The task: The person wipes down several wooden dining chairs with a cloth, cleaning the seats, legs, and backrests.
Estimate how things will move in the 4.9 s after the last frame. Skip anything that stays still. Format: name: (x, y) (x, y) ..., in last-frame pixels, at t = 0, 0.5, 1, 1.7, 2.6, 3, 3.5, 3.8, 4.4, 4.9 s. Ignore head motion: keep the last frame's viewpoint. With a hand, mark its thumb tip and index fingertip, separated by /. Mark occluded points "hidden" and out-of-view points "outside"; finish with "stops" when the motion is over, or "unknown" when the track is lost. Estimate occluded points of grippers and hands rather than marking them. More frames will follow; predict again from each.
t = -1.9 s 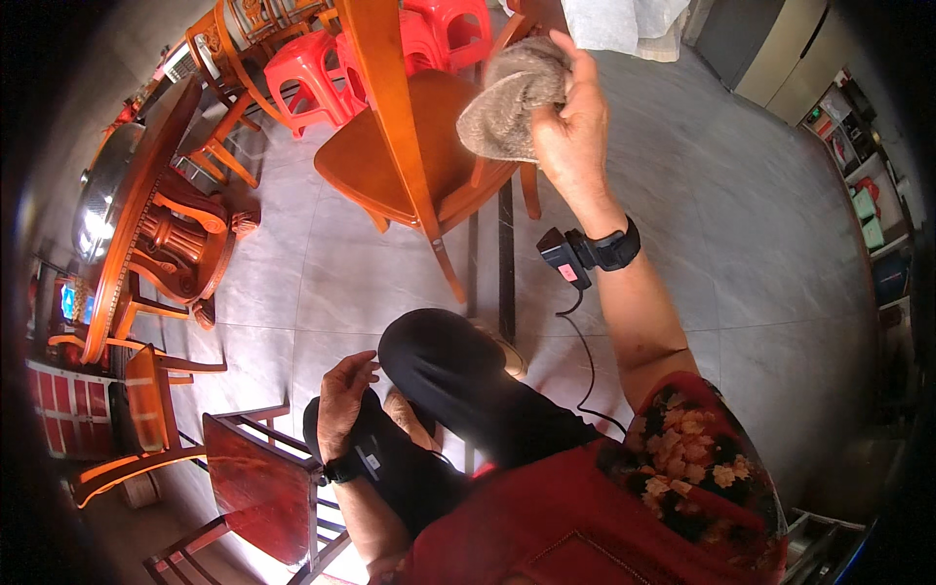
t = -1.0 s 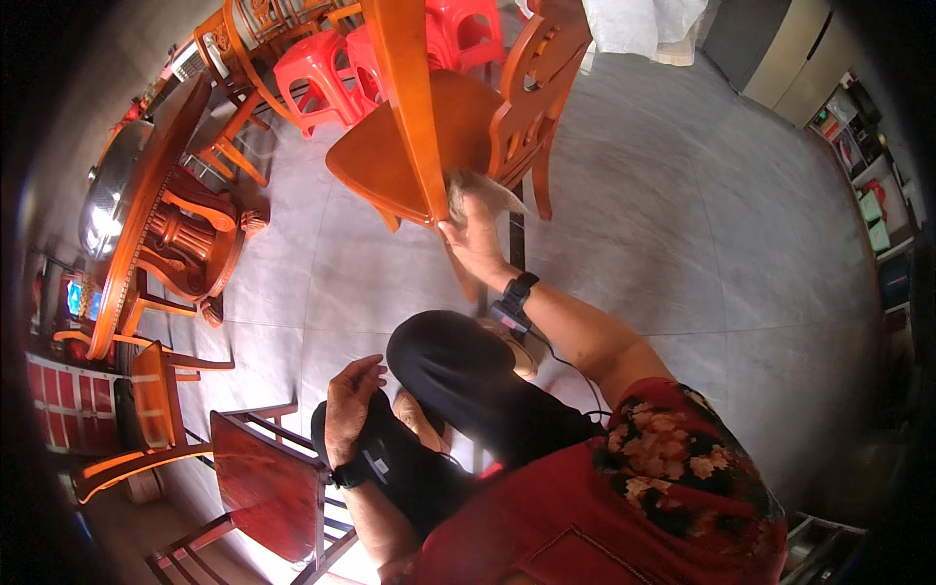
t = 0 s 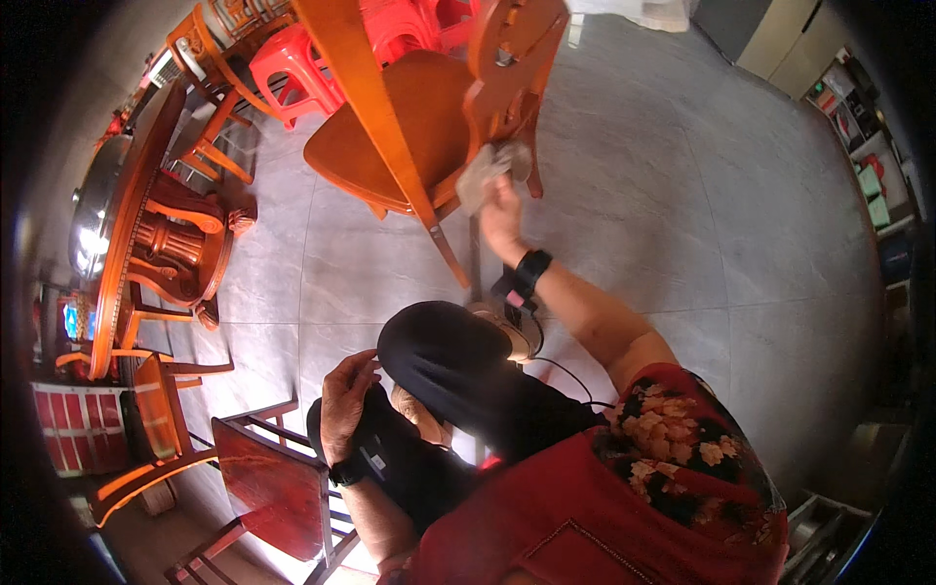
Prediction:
grey-brown cleaning cloth: (491, 171) (461, 217) (525, 146) (455, 223) (337, 505) (345, 580) (296, 514) (304, 514) (300, 556) (299, 481)
left hand: (373, 366)/(375, 353) (372, 368)/(374, 353) (373, 371)/(375, 357) (368, 375)/(371, 360) (323, 518)/(294, 496) outside/(319, 576) (321, 502)/(310, 498) (300, 475)/(282, 492) (305, 528)/(290, 528) (319, 479)/(297, 465)
right hand: (486, 181)/(483, 189) (457, 222)/(456, 212) (516, 145)/(520, 147) (460, 228)/(456, 226) (307, 458)/(293, 450) (237, 451)/(236, 446) (219, 370)/(224, 366) (232, 382)/(235, 379) (239, 413)/(242, 411) (248, 418)/(248, 415)

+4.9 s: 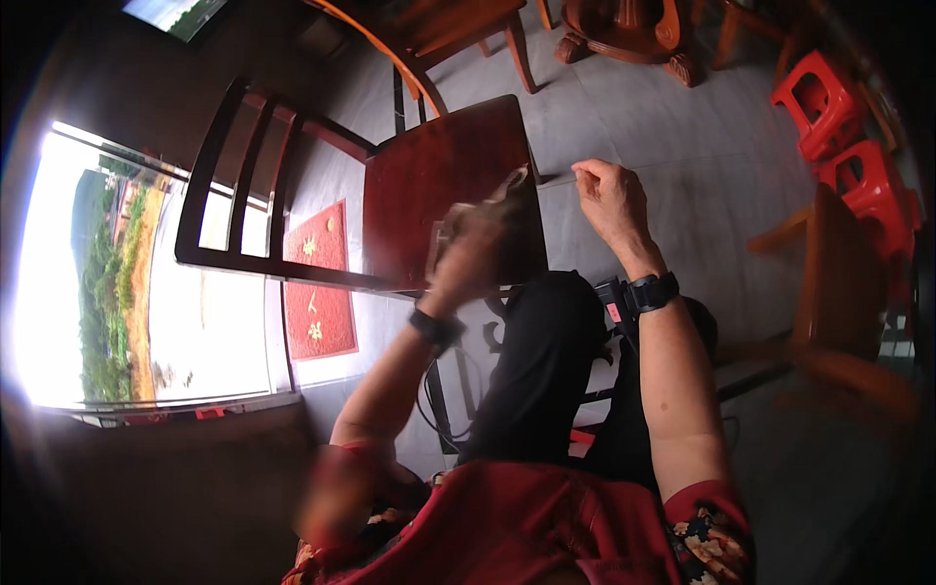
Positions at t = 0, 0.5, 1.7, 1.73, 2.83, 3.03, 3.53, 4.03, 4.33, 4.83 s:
grey-brown cleaning cloth: (475, 227) (376, 170) (356, 176) (355, 174) (469, 186) (405, 155) (470, 128) (535, 213) (506, 223) (465, 239)
left hand: (488, 251)/(497, 220) (400, 171)/(402, 158) (380, 168)/(378, 157) (379, 168)/(377, 157) (479, 206)/(498, 185) (417, 177)/(432, 156) (505, 148)/(514, 122) (506, 261)/(515, 226) (505, 267)/(506, 228) (503, 264)/(508, 232)
right hand: (583, 172)/(580, 168) (590, 171)/(585, 169) (585, 174)/(585, 173) (583, 174)/(584, 173) (574, 185)/(574, 183) (574, 185)/(574, 184) (574, 185)/(575, 186) (583, 188)/(582, 189) (568, 193)/(568, 194) (562, 188)/(561, 190)

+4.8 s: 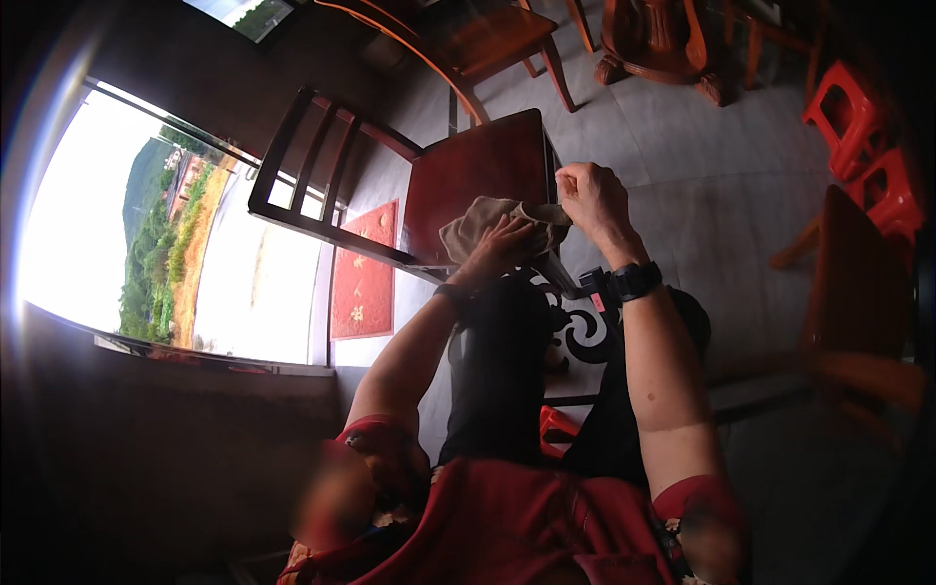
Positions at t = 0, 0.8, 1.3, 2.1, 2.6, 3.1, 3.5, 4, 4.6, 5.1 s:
grey-brown cleaning cloth: (494, 230) (467, 185) (493, 225) (536, 213) (440, 198) (441, 232) (495, 200) (439, 218) (450, 242) (435, 205)
left hand: (527, 254)/(533, 226) (440, 167)/(446, 154) (515, 245)/(516, 218) (536, 239)/(553, 212) (466, 209)/(461, 187) (450, 253)/(450, 226) (504, 226)/(514, 204) (462, 230)/(440, 208) (470, 256)/(457, 233) (457, 213)/(444, 193)
right hand: (564, 178)/(565, 180) (569, 175)/(571, 177) (556, 169)/(559, 168) (557, 170)/(562, 172) (553, 172)/(557, 175) (525, 193)/(521, 201) (542, 180)/(558, 167) (547, 251)/(567, 198) stops

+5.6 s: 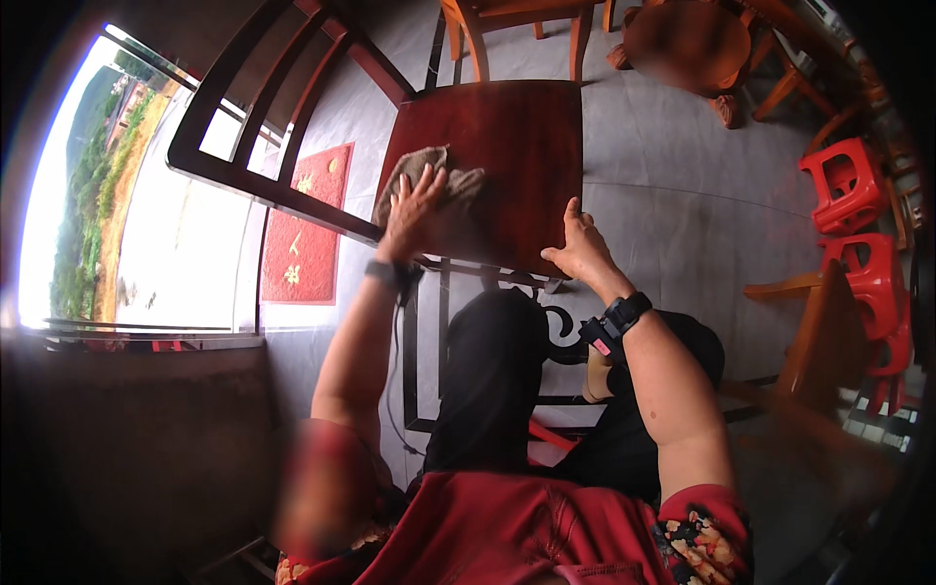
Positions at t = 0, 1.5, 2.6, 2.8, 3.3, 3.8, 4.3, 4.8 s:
grey-brown cleaning cloth: (429, 183) (527, 176) (460, 110) (481, 90) (553, 139) (475, 231) (534, 233) (414, 205)
left hand: (447, 210)/(454, 190) (511, 209)/(543, 184) (463, 135)/(472, 108) (486, 107)/(498, 86) (551, 171)/(578, 156) (459, 267)/(499, 251) (547, 287)/(578, 257) (423, 223)/(423, 198)
right hand: (549, 253)/(580, 197) (536, 256)/(569, 202) (533, 255)/(561, 203) (531, 258)/(564, 206) (539, 252)/(562, 207) (586, 247)/(578, 240) (579, 237)/(577, 233) (585, 242)/(586, 238)

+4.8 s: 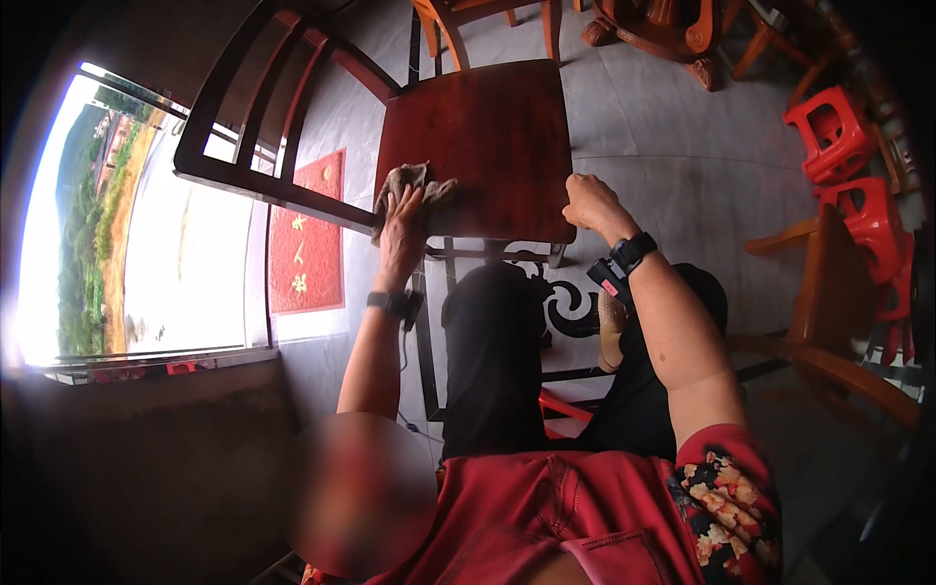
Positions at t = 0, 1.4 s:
left hand: (422, 210)/(419, 187) (437, 223)/(425, 199)

